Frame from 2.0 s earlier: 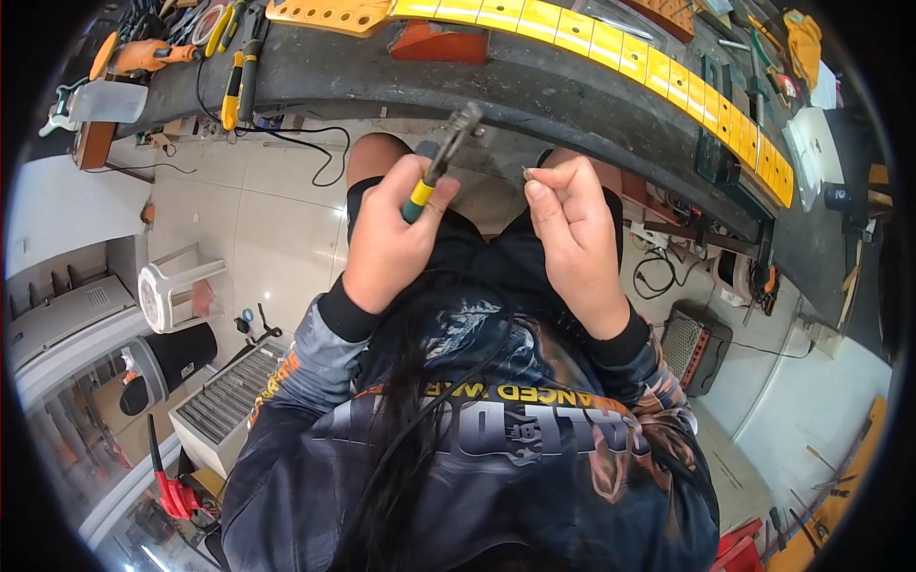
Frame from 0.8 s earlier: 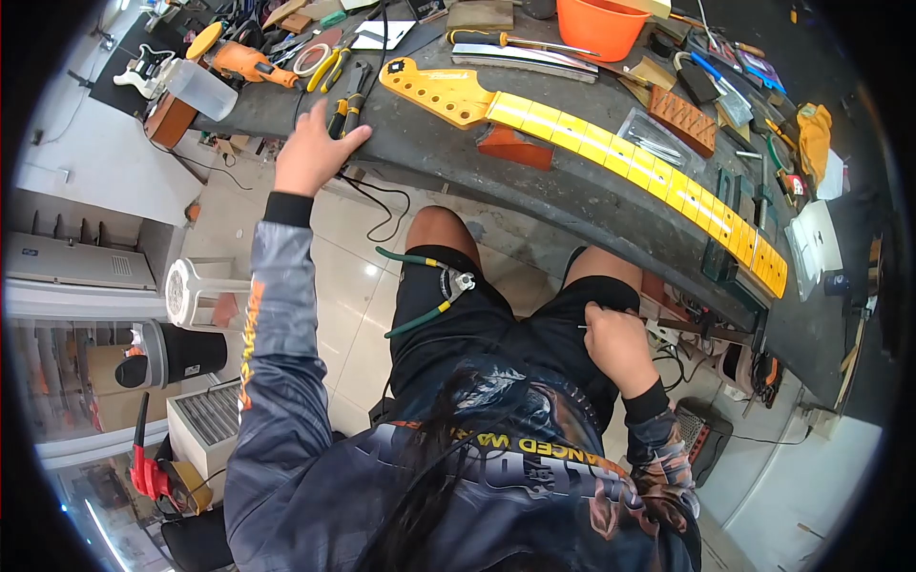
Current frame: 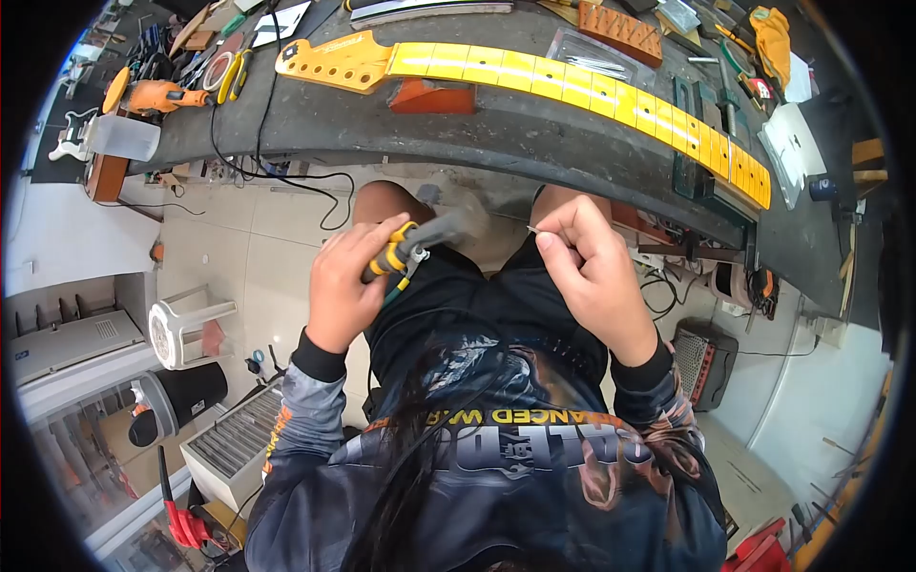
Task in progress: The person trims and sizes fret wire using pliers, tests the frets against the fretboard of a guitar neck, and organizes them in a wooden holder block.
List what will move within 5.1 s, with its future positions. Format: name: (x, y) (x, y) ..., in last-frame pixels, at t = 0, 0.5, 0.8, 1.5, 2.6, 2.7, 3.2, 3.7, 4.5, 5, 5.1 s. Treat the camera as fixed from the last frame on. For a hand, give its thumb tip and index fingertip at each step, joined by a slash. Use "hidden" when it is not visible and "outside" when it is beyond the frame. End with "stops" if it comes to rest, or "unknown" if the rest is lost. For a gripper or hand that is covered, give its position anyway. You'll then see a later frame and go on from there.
green-handled fret tang nippers: (401, 277) (401, 277) (401, 277) (401, 277) (401, 277) (401, 277) (401, 277) (401, 277) (390, 264) (383, 253) (385, 254)
yellow and gray end-cutting pliers: (405, 243) (446, 230) (443, 228) (448, 231) (486, 271) (507, 278) (572, 285) (444, 253) (245, 133) stops
short piece of fret wire: (534, 230) (542, 235) (537, 236) (540, 238) (573, 260) (590, 268) (641, 292) hidden hidden hidden hidden
left hand: (380, 255)/(401, 219) (393, 250)/(440, 183) (389, 252)/(436, 181) (390, 246)/(442, 184) (447, 280)/(474, 240) (473, 294)/(496, 256) (568, 300)/(550, 284) (478, 253)/(455, 219) (413, 317)/(386, 230) (392, 281)/(367, 230) (398, 282)/(361, 230)
right hand: (543, 241)/(550, 236) (553, 246)/(555, 238) (550, 247)/(552, 238) (549, 247)/(552, 242) (582, 265)/(589, 262) (599, 272)/(606, 271) (647, 293)/(651, 294) (631, 283)/(634, 283) (565, 253)/(567, 250) (567, 236)/(563, 235) (571, 234)/(567, 233)

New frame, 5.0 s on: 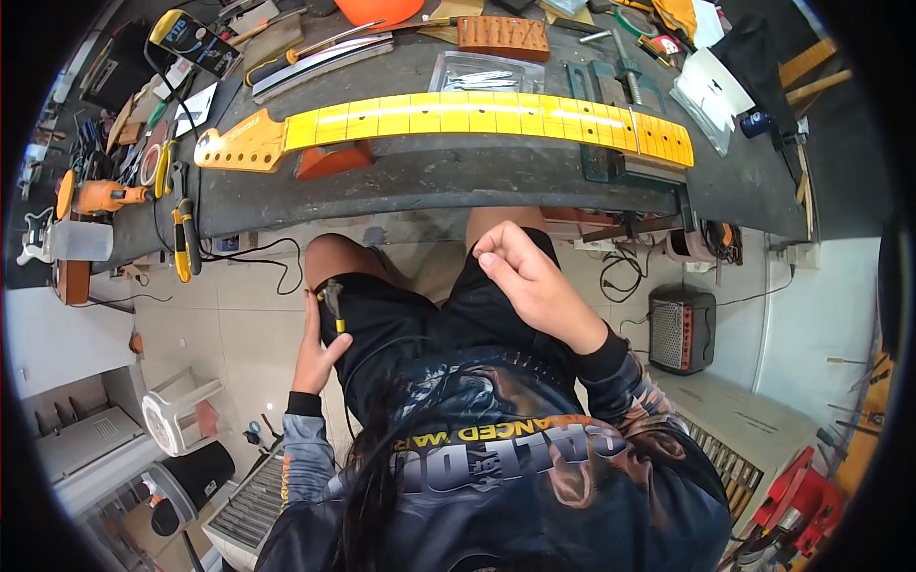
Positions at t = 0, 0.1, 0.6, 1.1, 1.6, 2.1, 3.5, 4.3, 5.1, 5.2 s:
green-handled fret tang nippers: (331, 310) (334, 310) (287, 310) (325, 297) (439, 290) (439, 293) (437, 309) (440, 307) stops
short piece of fret wire: hidden hidden (483, 239) (476, 234) (488, 236) (489, 239) (490, 258) (489, 253) (489, 245) (489, 245)
left hand: (347, 334)/(314, 290) (354, 332)/(309, 292) (281, 312)/(293, 302) (341, 295)/(332, 256) (449, 309)/(439, 248) (447, 313)/(439, 249) (445, 322)/(432, 247) (451, 324)/(439, 264) (453, 317)/(440, 259) (452, 316)/(439, 258)
right hand: (483, 257)/(481, 256) (486, 254)/(484, 253) (485, 242)/(480, 241) (482, 239)/(479, 237) (491, 242)/(487, 236) (493, 246)/(489, 240) (494, 268)/(492, 259) (493, 260)/(492, 254) stops

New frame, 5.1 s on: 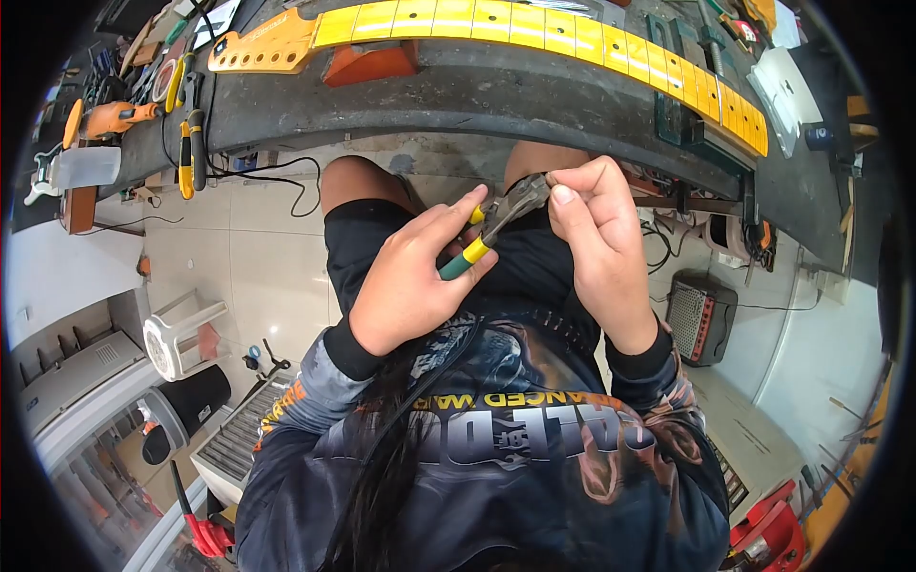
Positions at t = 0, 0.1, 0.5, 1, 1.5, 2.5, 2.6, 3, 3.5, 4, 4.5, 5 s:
green-handled fret tang nippers: (479, 240) (480, 240) (478, 240) (474, 245) (477, 234) (459, 229) (426, 192) (525, 156) (579, 130) (638, 105) (589, 230) (589, 239)
short piece of fret wire: (550, 183) (550, 183) (546, 185) (542, 186) (551, 181) (554, 177) (568, 169) (574, 187) (631, 220) (687, 194) (719, 97) hidden
left hand: (489, 260)/(484, 191) (488, 259)/(483, 190) (486, 260)/(481, 189) (486, 252)/(484, 219) (482, 249)/(481, 189) (479, 242)/(468, 227) (461, 211)/(460, 212) (572, 218)/(558, 169) (639, 226)/(618, 165) (703, 191)/(676, 138) (581, 253)/(599, 216) (575, 261)/(588, 232)
right hand: (557, 192)/(549, 186) (556, 192)/(550, 186) (551, 193)/(547, 189) (549, 193)/(549, 189) (557, 190)/(554, 185) (559, 191)/(555, 188) (570, 183)/(558, 182) (590, 194)/(575, 183) (611, 277)/(651, 176) (663, 241)/(698, 147) (729, 137)/(722, 70) unknown

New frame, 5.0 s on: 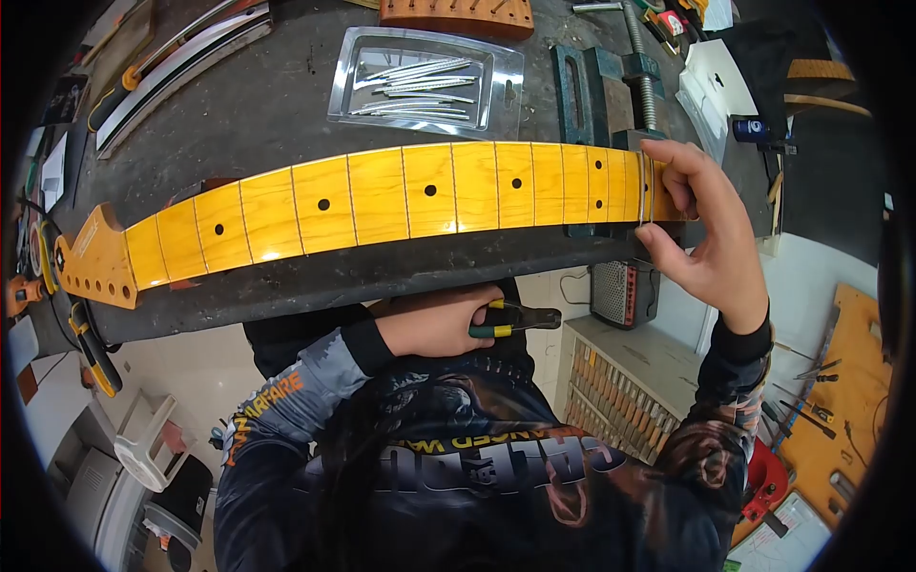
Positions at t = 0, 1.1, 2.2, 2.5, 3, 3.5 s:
green-handled fret tang nippers: (498, 317) (499, 312) (371, 394) (389, 412) (409, 414) (405, 409)
short piece of fret wire: hidden (640, 187) (494, 351) (496, 392) (496, 385) (484, 375)
left hand: (489, 347)/(496, 307) (490, 342)/(494, 305) (395, 415)/(393, 341) (394, 423)/(387, 368) (405, 429)/(408, 366) (402, 423)/(402, 366)

